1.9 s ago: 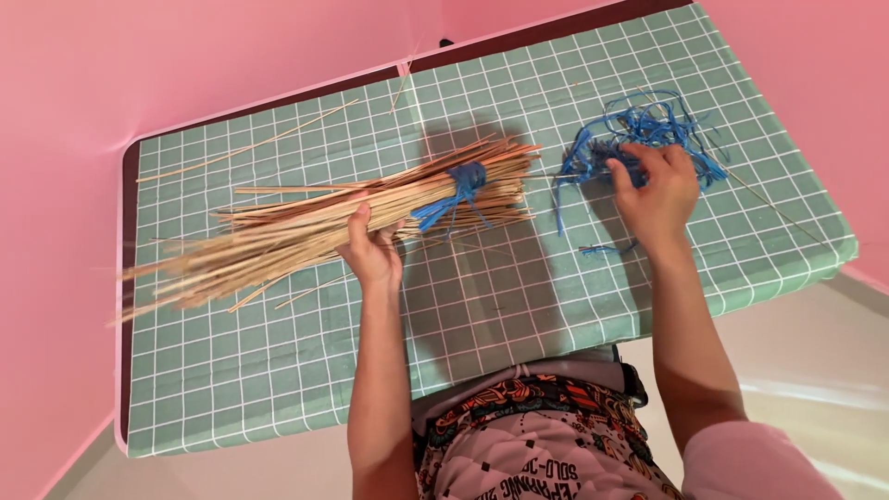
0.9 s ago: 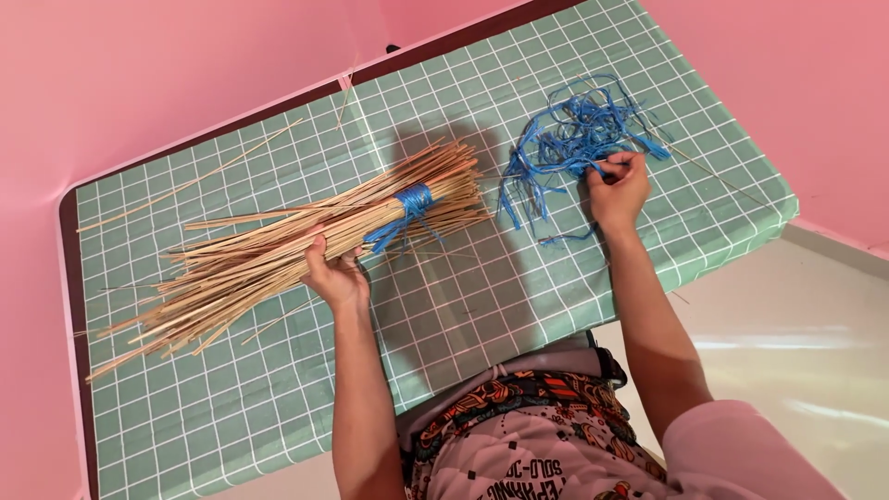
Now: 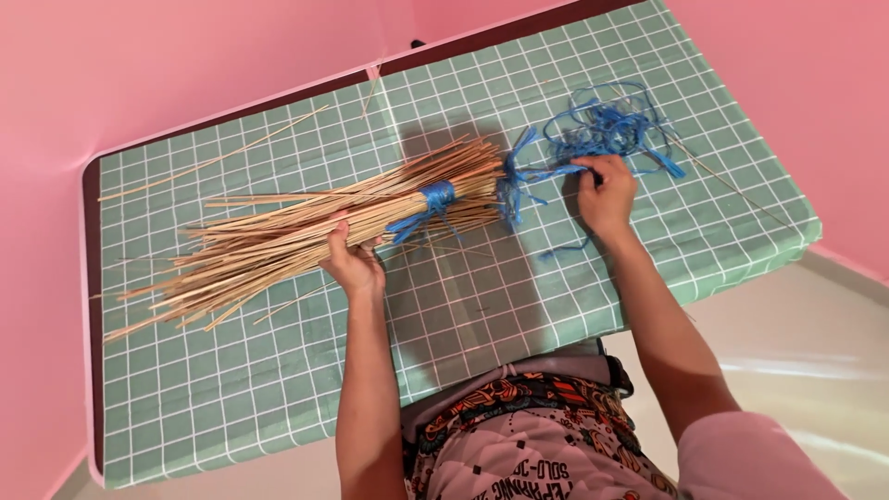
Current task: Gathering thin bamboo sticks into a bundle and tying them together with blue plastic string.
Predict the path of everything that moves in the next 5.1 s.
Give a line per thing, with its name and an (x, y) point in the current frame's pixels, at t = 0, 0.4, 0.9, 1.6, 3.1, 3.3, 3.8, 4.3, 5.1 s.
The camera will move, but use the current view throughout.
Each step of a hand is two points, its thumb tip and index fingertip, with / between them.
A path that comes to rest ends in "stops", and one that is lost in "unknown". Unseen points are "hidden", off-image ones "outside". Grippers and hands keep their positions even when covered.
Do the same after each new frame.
large bundle of bamboo sticks: (333, 233) (327, 237) (330, 233) (360, 233) (334, 238) (352, 235) (341, 223) (358, 202) (373, 186)
tangle of blue plastic string: (600, 135) (607, 141) (615, 135) (618, 143) stops
blue plastic string tie: (435, 199) (431, 198) (434, 196) (476, 186) hidden hidden hidden hidden hidden
green checked tablecloth: (444, 257) (444, 257) (444, 257) (444, 257) (444, 257) (444, 257) (444, 257) (444, 257) (432, 191)
left hand: (342, 225)/(333, 220) (339, 226)/(329, 223) (338, 226)/(339, 213) (368, 223)/(352, 208) (342, 223)/(349, 217) (371, 222)/(355, 216) (356, 219)/(343, 196) (212, 207)/(160, 214) (309, 156)/(265, 123)
right hand: (585, 174)/(571, 164) (566, 158)/(577, 131) (682, 125)/(688, 112) (455, 191)/(481, 198) (558, 170)/(596, 107) (435, 253)/(414, 192) (433, 212)/(402, 180) (423, 212)/(411, 175) (504, 75)/(529, 41)

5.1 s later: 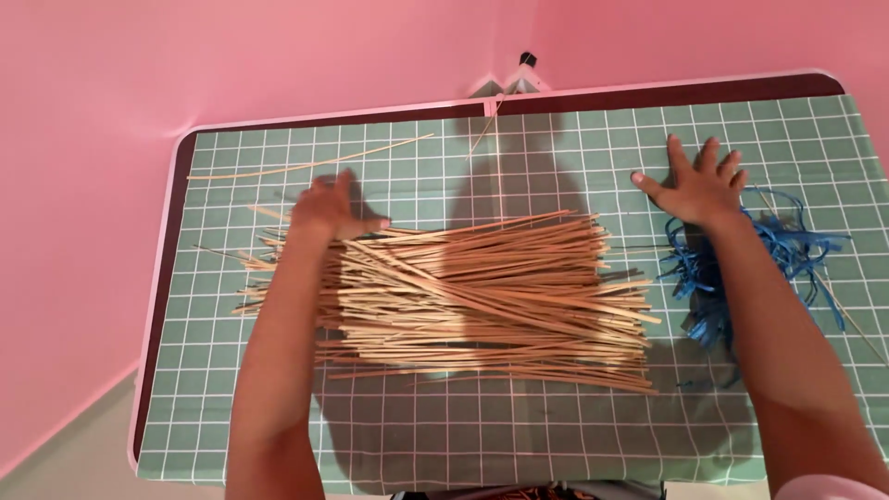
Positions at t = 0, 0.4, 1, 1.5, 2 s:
green checked tablecloth: (517, 299) (517, 287) (519, 285) (522, 291) (540, 284)
left hand: (387, 227)/(348, 177) (384, 211)/(336, 175) (369, 200)/(328, 173) (246, 197)/(226, 190) (253, 189)/(239, 186)
right hand: (636, 179)/(675, 139) (629, 168)/(663, 135) (622, 158)/(657, 123) (626, 161)/(661, 127) (636, 155)/(668, 122)

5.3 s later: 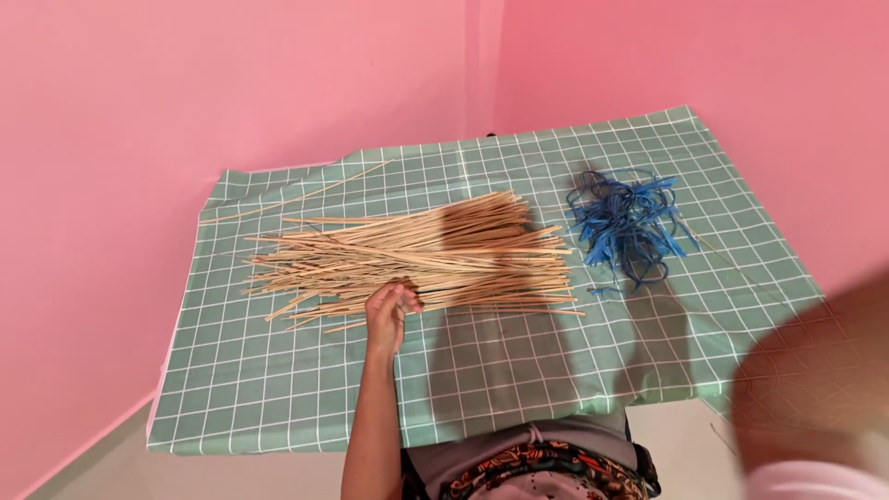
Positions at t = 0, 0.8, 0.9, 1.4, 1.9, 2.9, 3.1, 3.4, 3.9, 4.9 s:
left hand: (399, 287)/(406, 293) (401, 298)/(425, 309) (401, 298)/(425, 309) (409, 296)/(429, 305) (428, 292)/(444, 299) (445, 265)/(457, 256) (454, 265)/(467, 266) (434, 261)/(459, 271) (430, 259)/(458, 265) (426, 258)/(457, 263)

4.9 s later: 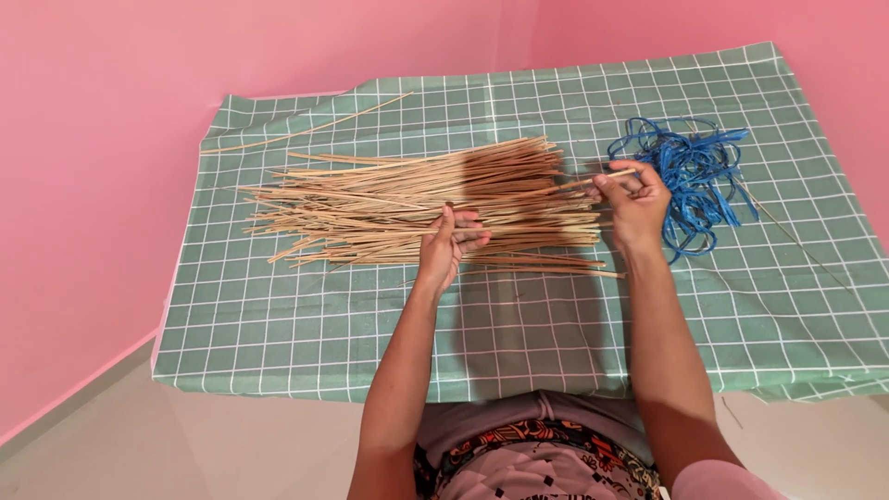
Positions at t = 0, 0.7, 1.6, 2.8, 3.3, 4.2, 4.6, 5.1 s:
left hand: (442, 207)/(474, 215) (443, 206)/(474, 215) (442, 204)/(469, 209) (447, 207)/(474, 207) (452, 210)/(466, 196) (414, 206)/(450, 222) (419, 205)/(455, 223) (423, 209)/(458, 215)
right hand: (596, 178)/(615, 161) (565, 193)/(577, 161) (779, 72)/(784, 69) (609, 167)/(605, 171) (606, 176)/(600, 174) (561, 194)/(559, 180) (549, 196)/(547, 189) (568, 194)/(562, 200)

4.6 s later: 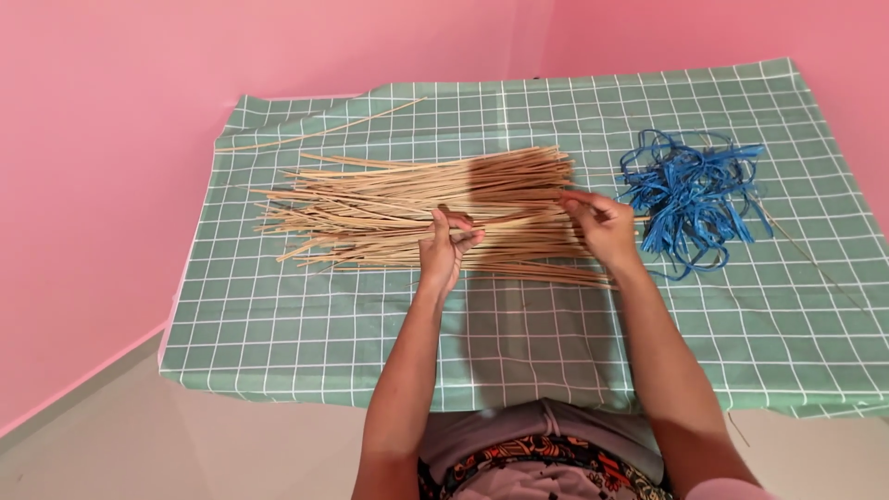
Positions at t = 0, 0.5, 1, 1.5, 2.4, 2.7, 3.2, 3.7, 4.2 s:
left hand: (430, 209)/(465, 227) (434, 213)/(469, 220) (453, 216)/(453, 221) (452, 212)/(458, 208) (418, 211)/(452, 228) (424, 210)/(457, 229) (427, 207)/(456, 230) (432, 210)/(463, 236) (431, 211)/(467, 219)
right hand: (561, 203)/(559, 196) (580, 201)/(573, 207) (544, 222)/(534, 228) (542, 221)/(535, 228) (608, 185)/(595, 179) (595, 193)/(589, 189) (569, 208)/(573, 197) (561, 229)/(559, 213) (582, 205)/(576, 210)

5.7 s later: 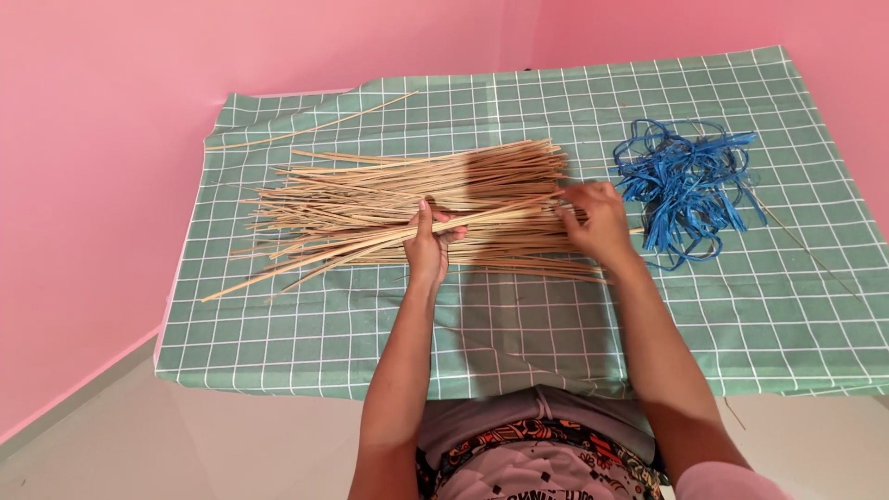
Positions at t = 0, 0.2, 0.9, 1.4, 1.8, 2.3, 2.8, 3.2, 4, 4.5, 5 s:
left hand: (417, 204)/(443, 223) (421, 205)/(446, 224) (421, 202)/(445, 222) (432, 206)/(454, 230) (446, 209)/(468, 206) (437, 209)/(456, 214) (403, 202)/(426, 205) (430, 203)/(445, 211) (433, 202)/(452, 206) stops
right hand: (558, 209)/(554, 190) (553, 210)/(549, 205) (560, 208)/(535, 193) (560, 217)/(553, 218) (578, 200)/(564, 199) (550, 202)/(544, 193) (553, 230)/(552, 220) (584, 198)/(591, 175) (592, 180)/(615, 178) (561, 192)/(563, 185) (543, 207)/(550, 177)

